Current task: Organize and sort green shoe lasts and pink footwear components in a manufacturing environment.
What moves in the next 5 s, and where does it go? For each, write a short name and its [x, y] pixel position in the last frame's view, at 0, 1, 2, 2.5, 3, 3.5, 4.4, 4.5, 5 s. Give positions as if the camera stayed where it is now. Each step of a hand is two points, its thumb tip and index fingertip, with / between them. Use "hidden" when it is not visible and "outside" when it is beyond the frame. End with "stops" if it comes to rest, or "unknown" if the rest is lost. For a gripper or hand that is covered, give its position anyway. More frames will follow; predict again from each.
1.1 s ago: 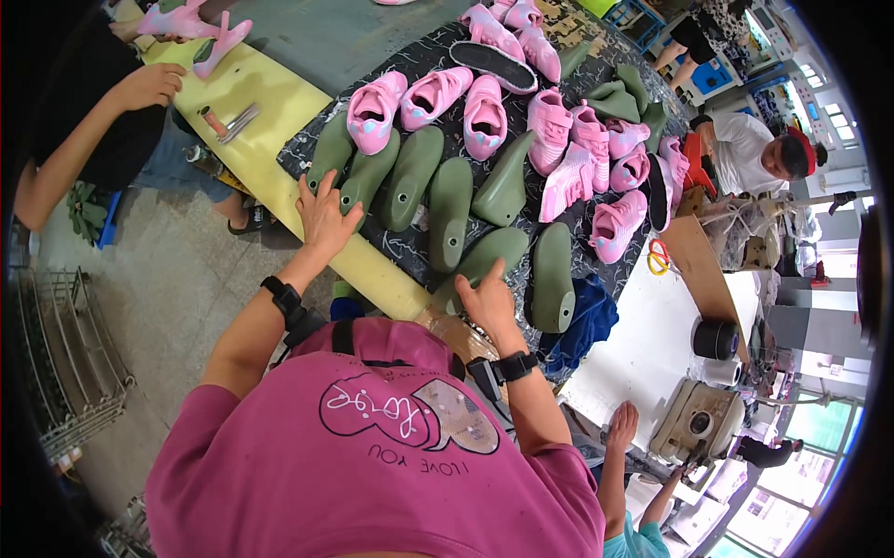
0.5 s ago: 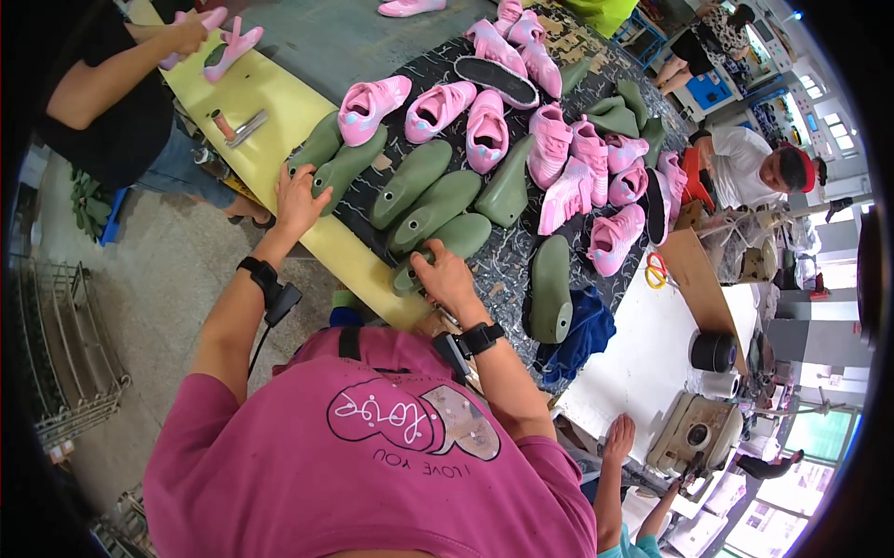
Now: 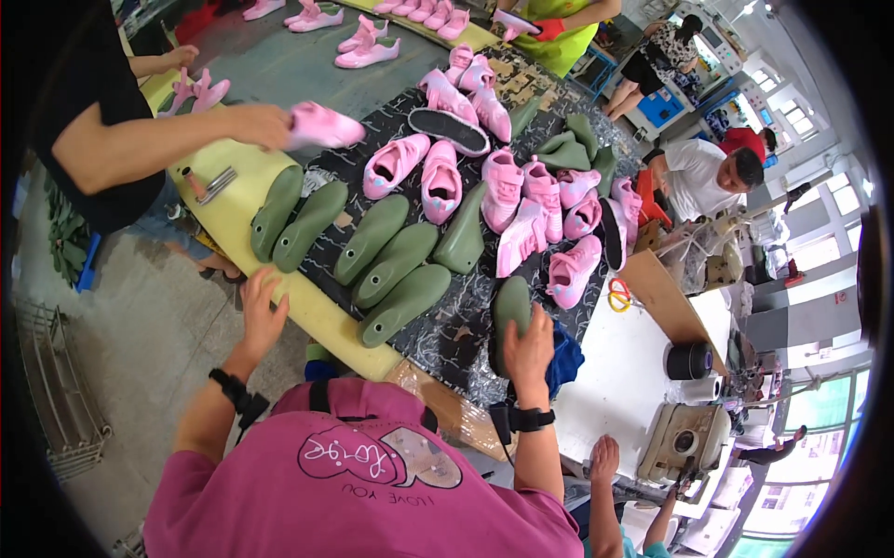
green shoe last: [511, 321] [471, 313] [471, 316] stops
left hand: [283, 298]/[278, 281] [278, 418]/[276, 420] [275, 416]/[273, 417] [282, 418]/[280, 418] [285, 422]/[285, 423] [282, 416]/[283, 418] [281, 419]/[280, 420] [282, 419]/[280, 421] [279, 432]/[279, 435]
right hand: [514, 321]/[537, 303] [473, 321]/[490, 307] [475, 319]/[490, 304] [477, 317]/[493, 303] [478, 317]/[493, 302] [478, 319]/[493, 303] [478, 317]/[493, 302] [477, 316]/[491, 302] [527, 230]/[538, 233]

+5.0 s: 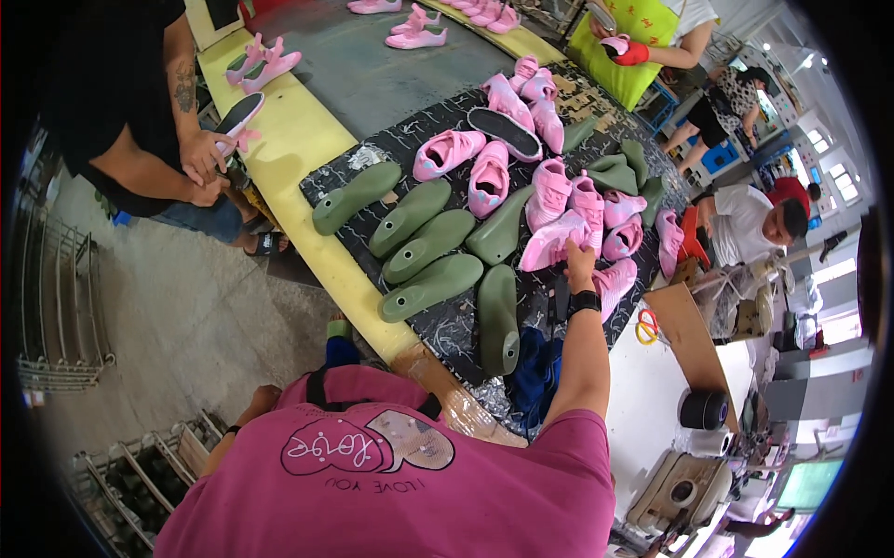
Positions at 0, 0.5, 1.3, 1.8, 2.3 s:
pink sneaker: [553, 241] [551, 201] [547, 194] stops
pink sneaker: [615, 285] [615, 285] [615, 285] [607, 284] [602, 203]
left hand: [280, 392]/[279, 396] [280, 371]/[282, 366] [274, 377]/[275, 374] stops
right hand: [567, 240]/[578, 247] [565, 220]/[565, 213] [531, 258]/[528, 254] [592, 291]/[615, 305] [625, 203]/[612, 194]

